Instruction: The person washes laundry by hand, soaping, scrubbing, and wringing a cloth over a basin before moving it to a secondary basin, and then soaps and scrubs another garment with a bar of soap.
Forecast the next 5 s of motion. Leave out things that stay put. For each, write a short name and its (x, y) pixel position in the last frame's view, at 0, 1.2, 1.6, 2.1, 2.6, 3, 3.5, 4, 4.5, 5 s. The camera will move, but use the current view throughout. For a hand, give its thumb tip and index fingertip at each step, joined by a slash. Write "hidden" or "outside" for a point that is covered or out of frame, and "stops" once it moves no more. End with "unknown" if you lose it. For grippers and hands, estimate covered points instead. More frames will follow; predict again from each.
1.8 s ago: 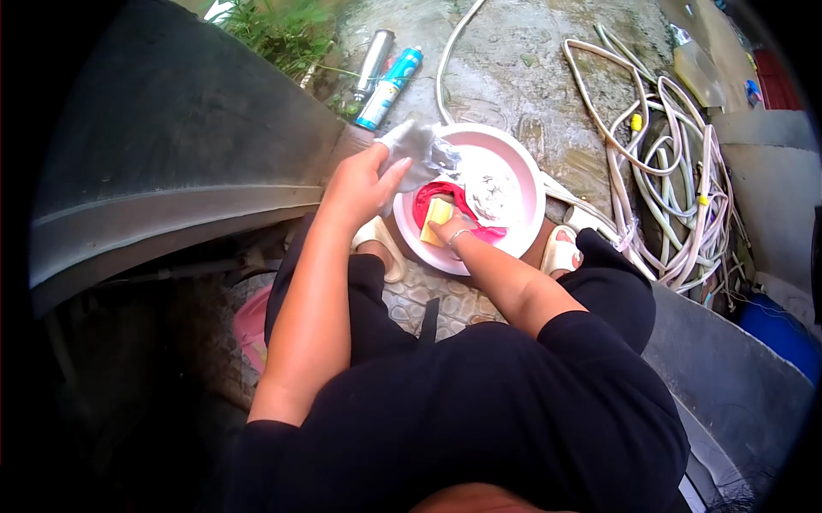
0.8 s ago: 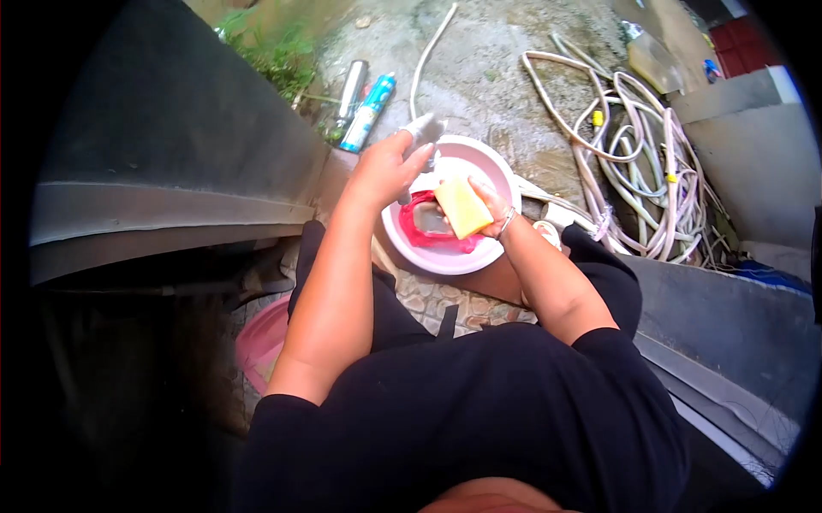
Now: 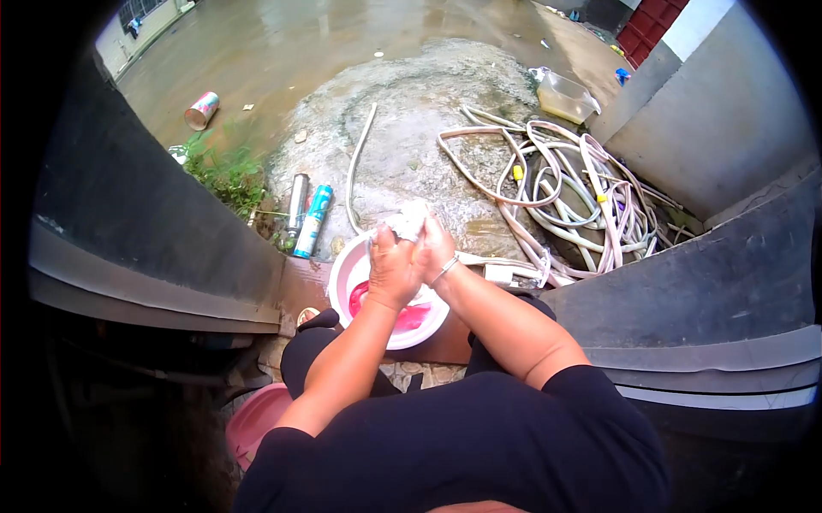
yellow bar of soap: hidden hidden (405, 231) (410, 228) (413, 230) (412, 233) (419, 226) (416, 231) (401, 249) (398, 230)
grey cloth: (405, 223) (393, 225) (376, 217) (389, 252) (381, 233) (387, 247) (381, 232) (382, 237) (373, 252) (394, 256)
left hand: (433, 247)/(417, 219) (430, 264)/(412, 233) (387, 228)/(379, 226) (385, 238)/(380, 239) (381, 233)/(377, 233) (382, 233)/(382, 229) (379, 232)/(371, 229) (376, 243)/(373, 231) (392, 263)/(391, 242) (398, 255)/(397, 247)
right hand: (428, 202)/(403, 207) (421, 205)/(406, 204) (421, 194)/(400, 201) (432, 190)/(406, 190) (432, 192)/(402, 195) (432, 192)/(400, 198) (441, 184)/(404, 187) (435, 187)/(401, 192) (414, 201)/(375, 210) (384, 235)/(390, 202)

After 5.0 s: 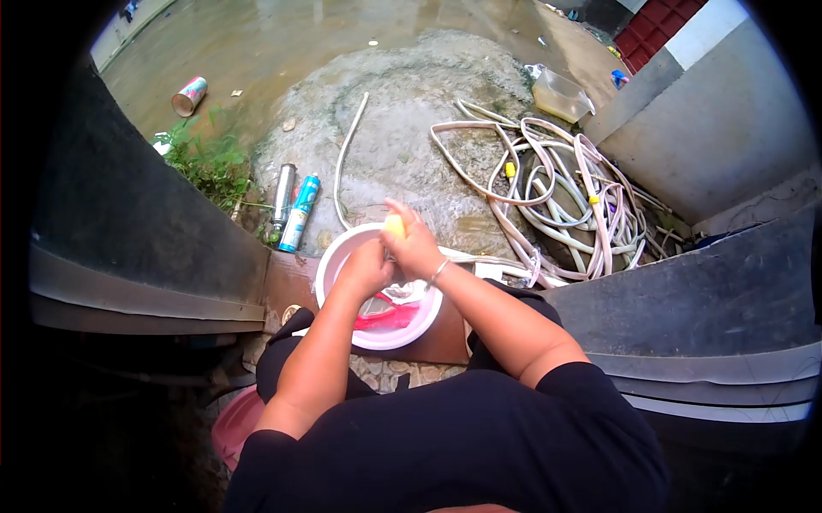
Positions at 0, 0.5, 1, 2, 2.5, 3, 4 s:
yellow bar of soap: (394, 231) (406, 269) (404, 286) hidden hidden (391, 271) (384, 253)
grey cloth: (388, 258) (391, 261) (407, 246) (425, 239) (423, 239) (384, 226) (431, 267)
left hand: (393, 258)/(391, 248) (397, 267)/(399, 251) (399, 253)/(404, 235) (435, 261)/(415, 212) (425, 254)/(411, 215) (385, 219)/(374, 217) (434, 262)/(429, 264)
right hand: (379, 236)/(386, 201) (384, 226)/(391, 205) (402, 225)/(382, 241) (419, 217)/(394, 215) (410, 223)/(387, 225) (401, 225)/(374, 240) (391, 241)/(375, 253)

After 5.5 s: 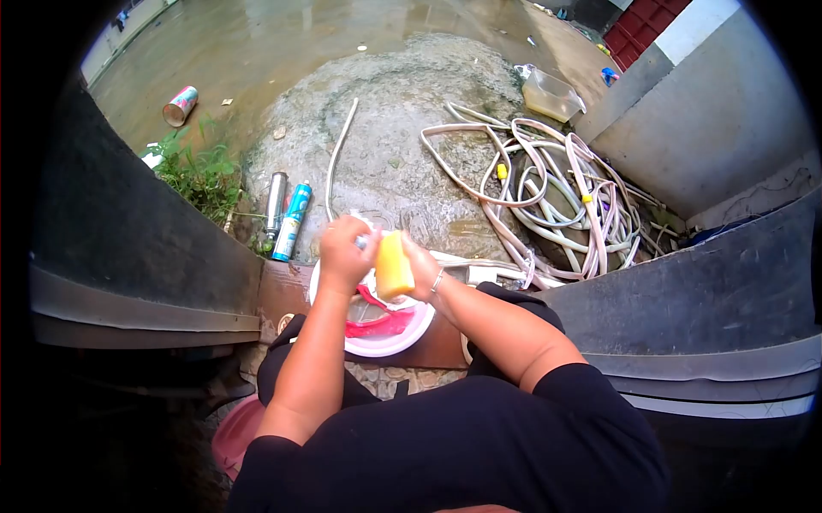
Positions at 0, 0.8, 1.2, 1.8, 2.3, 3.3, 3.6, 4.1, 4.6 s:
yellow bar of soap: (393, 265) hidden hidden (399, 282) (396, 285) (389, 290) (394, 282) (385, 282) (406, 285)
grey cloth: (362, 232) (400, 250) (406, 272) (394, 242) (421, 259) (379, 258) (393, 241) (377, 231) (355, 236)
left hand: (380, 232)/(369, 235) (409, 259)/(417, 248) (418, 270)/(426, 255) (406, 251)/(400, 216) (429, 274)/(424, 230) (380, 223)/(365, 205) (407, 247)/(387, 215) (380, 230)/(371, 216) (351, 225)/(346, 236)
right hand: (397, 231)/(372, 248) (414, 227)/(387, 239) (415, 227)/(389, 247) (400, 221)/(373, 228) (416, 217)/(392, 230) (391, 225)/(363, 238) (402, 227)/(377, 229) (395, 226)/(369, 240) (402, 238)/(385, 257)

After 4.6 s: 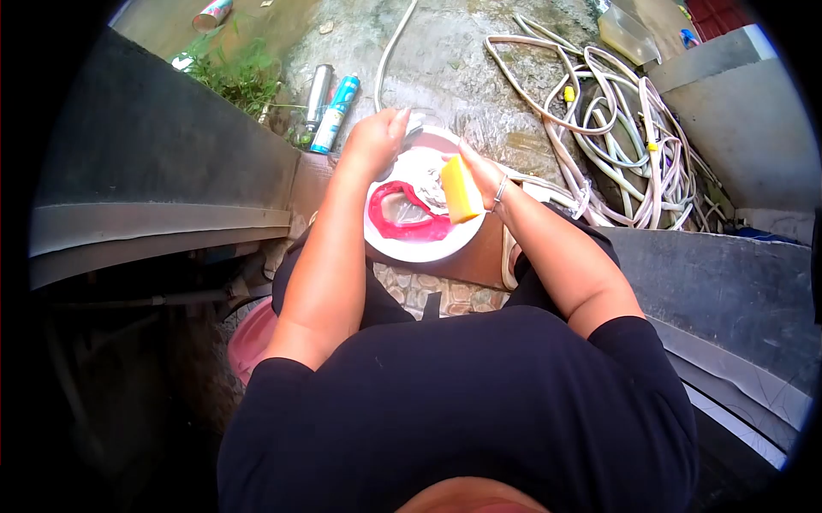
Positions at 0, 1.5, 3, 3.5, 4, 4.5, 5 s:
yellow bar of soap: (461, 189) (437, 208) stops
grey cloth: (411, 126) (403, 168) (465, 125) (492, 124) (473, 118) (444, 113) (454, 108)
left hand: (408, 112)/(400, 125) (415, 142)/(406, 147) (481, 137)/(477, 93) (498, 135)/(493, 93) (476, 116)/(468, 86) (408, 88)/(401, 89) (407, 117)/(404, 105)
right hand: (463, 136)/(441, 154) (444, 216)/(435, 194) (478, 117)/(446, 106) (486, 100)/(462, 89) (469, 109)/(450, 98) (474, 106)/(468, 97) (497, 91)/(485, 84)

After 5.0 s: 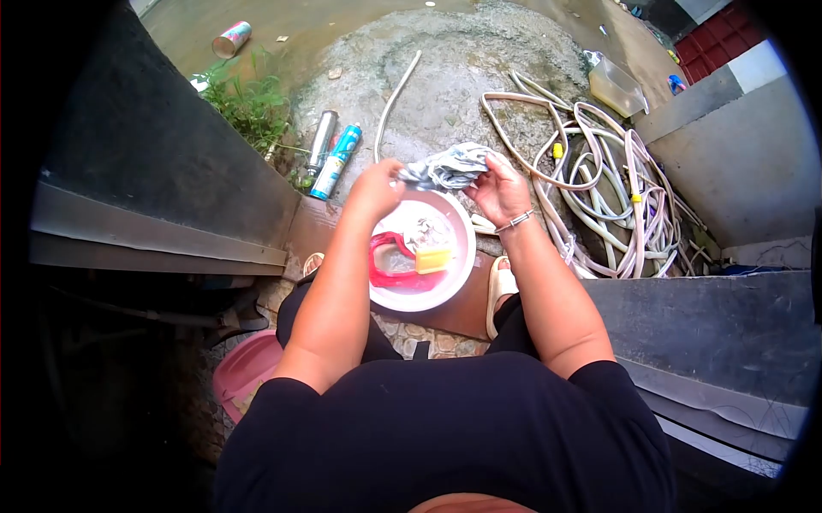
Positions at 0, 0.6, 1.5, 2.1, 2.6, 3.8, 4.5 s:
grey cloth: (447, 168) (422, 188) (451, 170) (449, 181) (425, 197) (439, 223) (434, 225)
left hand: (405, 174)/(402, 162) (426, 170)/(425, 175) (414, 171)/(419, 159) (425, 197)/(426, 184) (417, 168)/(413, 166) (449, 198)/(439, 196) (443, 186)/(437, 197)
right hand: (486, 154)/(476, 147) (436, 185)/(435, 163) (480, 151)/(461, 148) (484, 153)/(467, 147) (457, 168)/(445, 169) (459, 160)/(449, 168) (439, 176)/(425, 181)

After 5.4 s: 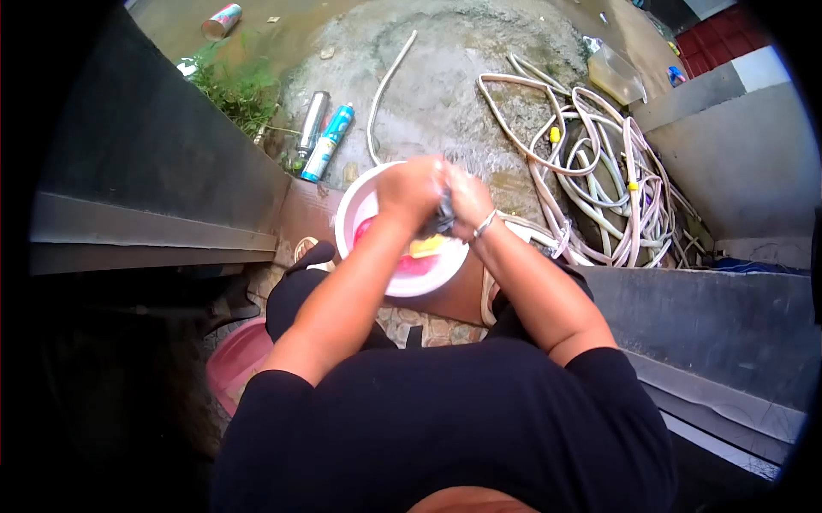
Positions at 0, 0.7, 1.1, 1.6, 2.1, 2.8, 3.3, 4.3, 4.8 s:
grey cloth: (442, 213) (442, 186) (433, 204) (419, 202) (427, 243) (390, 230) (423, 228) (430, 222) (421, 201)
left hand: (447, 163)/(436, 176) (429, 158)/(409, 167) (427, 171)/(423, 173) (420, 151)/(415, 155) (465, 193)/(453, 196) (465, 175)/(449, 188) (436, 145)/(419, 163) (452, 165)/(439, 174) (421, 147)/(411, 162)
right hand: (446, 156)/(430, 170) (461, 156)/(453, 155) (456, 173)/(448, 167) (463, 163)/(458, 168) (450, 155)/(441, 168) (449, 157)/(439, 170) (439, 165)/(424, 175) (440, 165)/(421, 173) (448, 165)/(435, 169)

